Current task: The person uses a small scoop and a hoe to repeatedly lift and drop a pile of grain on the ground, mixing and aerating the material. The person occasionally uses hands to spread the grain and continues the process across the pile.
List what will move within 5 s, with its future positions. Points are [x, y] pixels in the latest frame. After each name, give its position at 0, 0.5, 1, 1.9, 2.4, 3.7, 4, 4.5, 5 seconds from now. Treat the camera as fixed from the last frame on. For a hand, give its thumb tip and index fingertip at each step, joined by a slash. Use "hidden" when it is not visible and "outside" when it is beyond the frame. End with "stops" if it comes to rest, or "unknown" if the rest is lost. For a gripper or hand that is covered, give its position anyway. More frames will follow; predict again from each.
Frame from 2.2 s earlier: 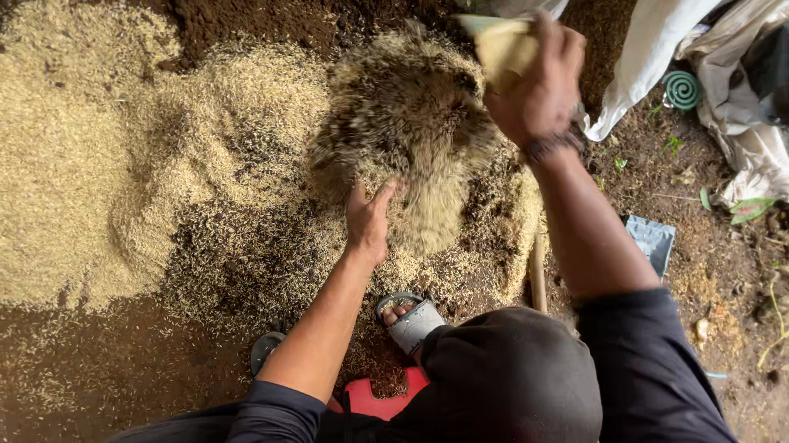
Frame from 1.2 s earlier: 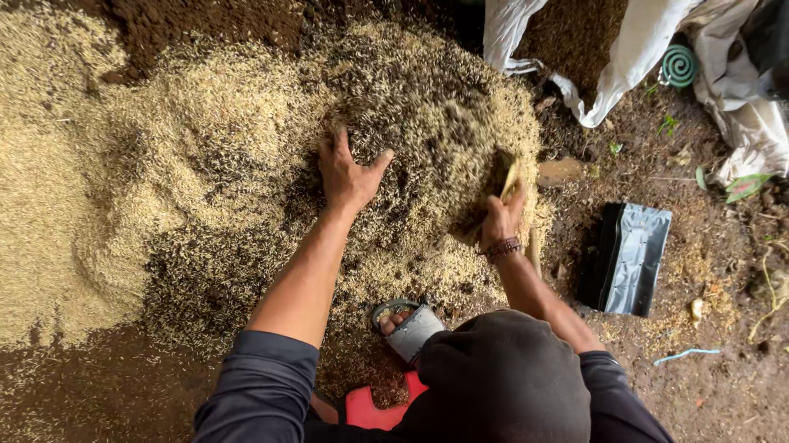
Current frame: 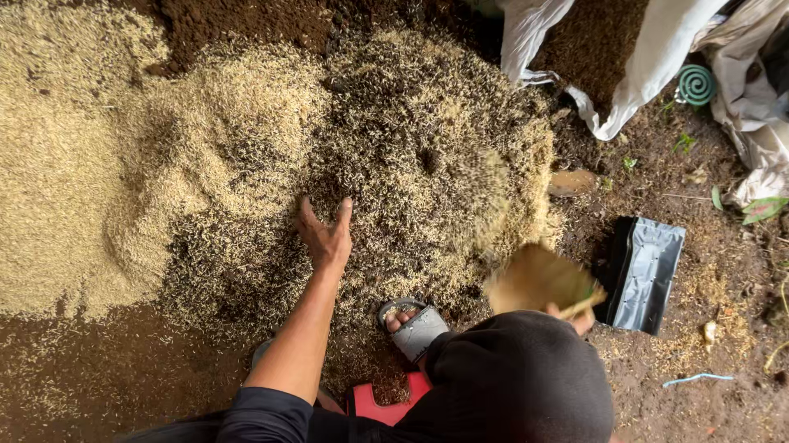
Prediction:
yellowish plastic scoop: [542, 283] [500, 151] [543, 138] [543, 138] [507, 196] [535, 232] [522, 246] [471, 314] [492, 221]
left hand: [349, 199]/[300, 196] [380, 205]/[329, 197] [439, 190]/[461, 172] [394, 214]/[355, 191] [405, 240]/[375, 216] [378, 247]/[350, 224] [365, 259]/[337, 241] [273, 303]/[252, 296] [256, 299]/[234, 294]
right hand: [543, 260]/[587, 260] [495, 178]/[531, 140] [504, 220]/[519, 208] [478, 279]/[516, 258] [479, 199]/[479, 206] [541, 252]/[574, 246] [556, 262]/[577, 256] [469, 299]/[472, 294] [461, 228]/[476, 218]

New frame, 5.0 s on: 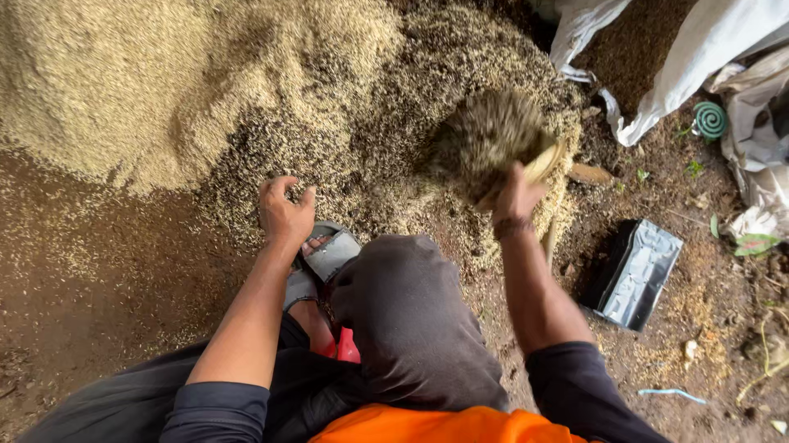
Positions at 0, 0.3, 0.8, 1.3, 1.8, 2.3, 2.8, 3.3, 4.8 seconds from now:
yellowish plastic scoop: [530, 170] [555, 121] [496, 210] [601, 95] [416, 166] [424, 194] [445, 251] [461, 188] [515, 169]
left hand: [311, 190]/[291, 182] [311, 186]/[294, 178] [313, 188]/[299, 182] [338, 150]/[321, 147] [346, 140]/[343, 163] [356, 211]/[351, 231] [374, 176]/[348, 202] [412, 147]/[400, 159] [432, 105]/[394, 128]
right hand: [509, 160]/[519, 161] [537, 149]/[578, 141] [493, 206]/[499, 220] [582, 111]/[651, 97] [419, 191]/[446, 148] [434, 204]/[453, 186] [462, 241]/[463, 249] [476, 177]/[480, 185] [501, 170]/[515, 167]

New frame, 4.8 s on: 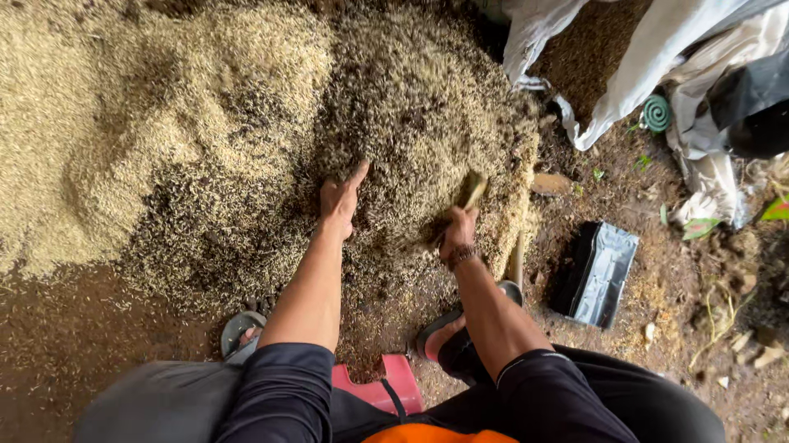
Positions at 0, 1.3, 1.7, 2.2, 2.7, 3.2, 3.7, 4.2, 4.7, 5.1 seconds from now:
yellowish plastic scoop: [461, 207] [501, 189] [459, 207] [441, 140] [436, 127] [475, 210] [410, 175] [341, 122] [288, 91] [393, 132]
left hand: [365, 162]/[329, 181] [336, 156]/[292, 166] [366, 152]/[318, 156] [380, 127]/[344, 107] [321, 157]/[289, 167] [313, 187]/[272, 216] [289, 182]/[278, 204] [235, 151]/[222, 150] [189, 147]/[188, 164] [266, 151]/[230, 149]
right hand: [447, 213]/[461, 206] [520, 188]/[534, 177] [458, 214]/[457, 215] [432, 161]/[456, 132] [438, 150]/[465, 115] [488, 212]/[500, 200] [404, 188]/[409, 171] [323, 156]/[365, 122] [293, 125]/[332, 80] [411, 148]/[442, 120]

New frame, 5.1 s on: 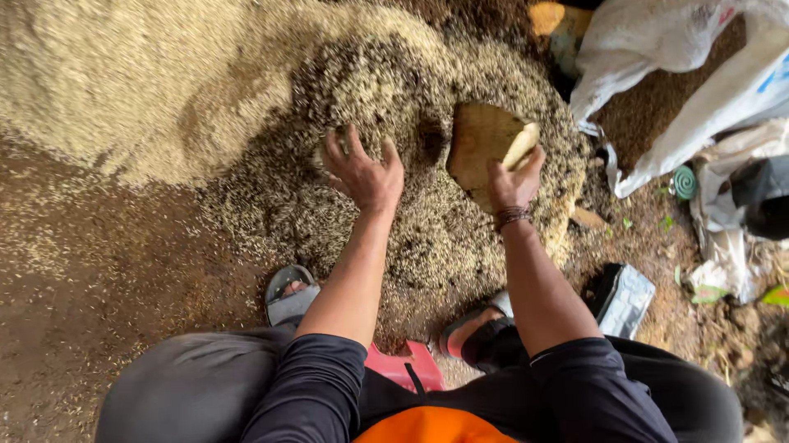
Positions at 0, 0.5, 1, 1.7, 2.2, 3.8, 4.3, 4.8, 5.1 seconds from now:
yellowish plastic scoop: [488, 148] [485, 260] [494, 134] [493, 193] [467, 203] [562, 169] [573, 182] [509, 241] [537, 165]
small wooden-handled hoe: [554, 268] [554, 268] [554, 268] [554, 268] [569, 260] [613, 235] stops
left hand: [388, 141]/[356, 133] [382, 246]/[384, 271] [404, 149]/[416, 146] [459, 213]/[458, 215] [439, 225]/[437, 233] [465, 214]/[452, 205] [461, 209]/[441, 190] [474, 210]/[428, 187] [486, 168]/[449, 139]
right hand: [502, 165]/[537, 146] [498, 264]/[503, 262] [497, 156]/[549, 126] [541, 209]/[550, 183] [572, 318]/[577, 315] [579, 189]/[587, 187] [590, 197]/[607, 200] [516, 236]/[520, 238] [524, 177]/[564, 161]

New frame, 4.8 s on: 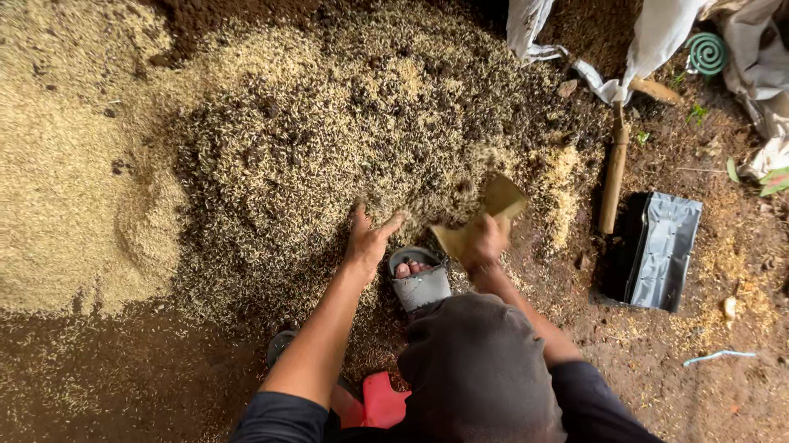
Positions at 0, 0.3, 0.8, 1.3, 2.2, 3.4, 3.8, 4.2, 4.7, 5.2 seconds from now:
yellowish plastic scoop: [483, 219] [461, 144] [231, 48] [8, 95] outside [591, 198] [521, 160] [604, 117] [551, 192] [555, 223]
left hand: [402, 216]/[360, 199] [382, 178]/[345, 154] [54, 201]/[46, 214] [51, 274]/[53, 313] [46, 145]/[62, 175] [377, 139]/[343, 83] [318, 169]/[295, 94] [315, 169]/[295, 99] stops
right hand: [488, 212]/[496, 211] [452, 160]/[492, 127] [303, 51]/outside [52, 88]/[8, 35] [58, 132]/[15, 56] [593, 199]/[648, 175] [498, 179]/[531, 157] [580, 131]/[644, 94] [550, 207]/[591, 194] [487, 165]/[492, 163]

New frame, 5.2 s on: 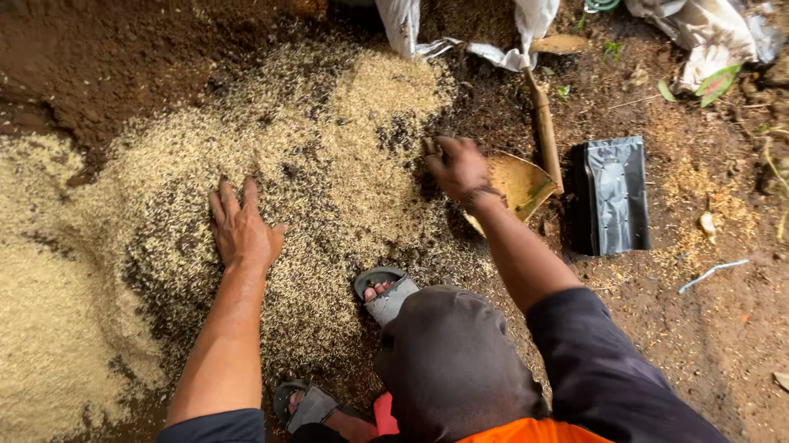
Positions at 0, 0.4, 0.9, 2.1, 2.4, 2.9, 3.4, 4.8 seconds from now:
yellowish plastic scoop: [515, 191] [515, 191] [500, 192] [439, 143] [420, 110] [448, 134] [540, 178] [475, 257]
right hand: [435, 161]/[440, 156] [448, 182]/[450, 193] [539, 177]/[553, 185] [430, 166]/[466, 127] [431, 119]/[471, 79] [461, 134]/[476, 110] [550, 187]/[588, 157] [493, 258]/[499, 268]

